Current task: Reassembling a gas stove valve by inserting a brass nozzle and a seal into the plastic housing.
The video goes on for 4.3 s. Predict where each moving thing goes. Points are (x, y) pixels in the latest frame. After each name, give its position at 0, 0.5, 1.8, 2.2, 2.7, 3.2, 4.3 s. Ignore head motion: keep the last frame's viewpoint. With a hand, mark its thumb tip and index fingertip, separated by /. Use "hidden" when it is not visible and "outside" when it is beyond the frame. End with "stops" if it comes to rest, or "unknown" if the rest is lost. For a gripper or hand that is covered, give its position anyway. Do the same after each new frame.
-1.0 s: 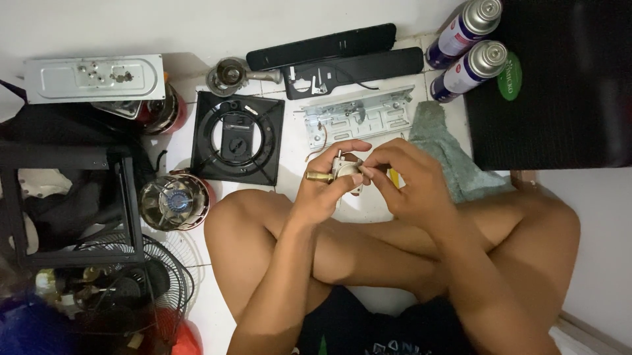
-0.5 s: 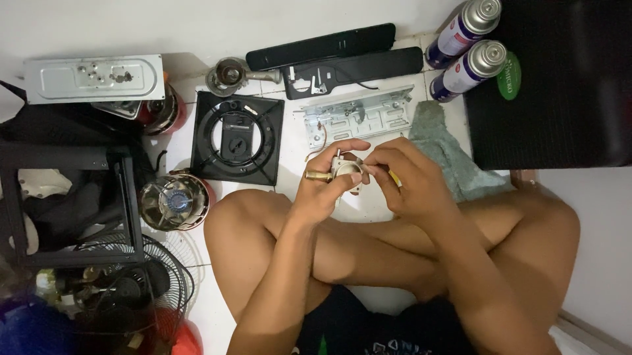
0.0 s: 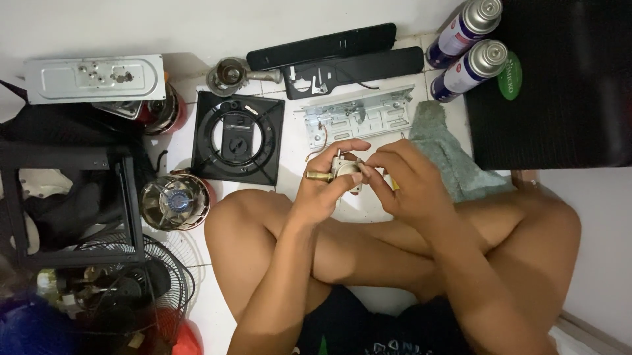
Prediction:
right hand: (367, 165)/(368, 165) (366, 165)/(363, 166) (379, 163)/(376, 161) (369, 167)/(365, 164) (376, 164)/(375, 165) (368, 167)/(368, 165) (374, 171)/(363, 164)

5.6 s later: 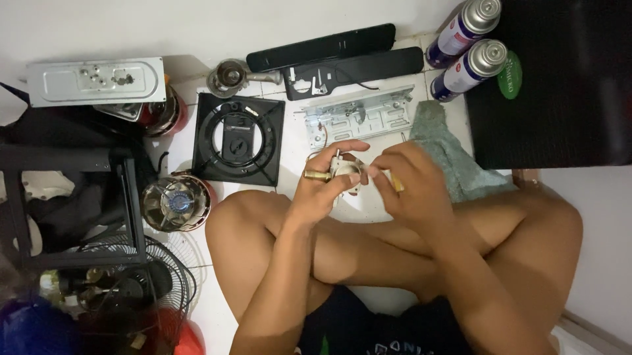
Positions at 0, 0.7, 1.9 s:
right hand: (373, 163)/(375, 166) (351, 198)/(351, 195) (397, 160)/(400, 154)

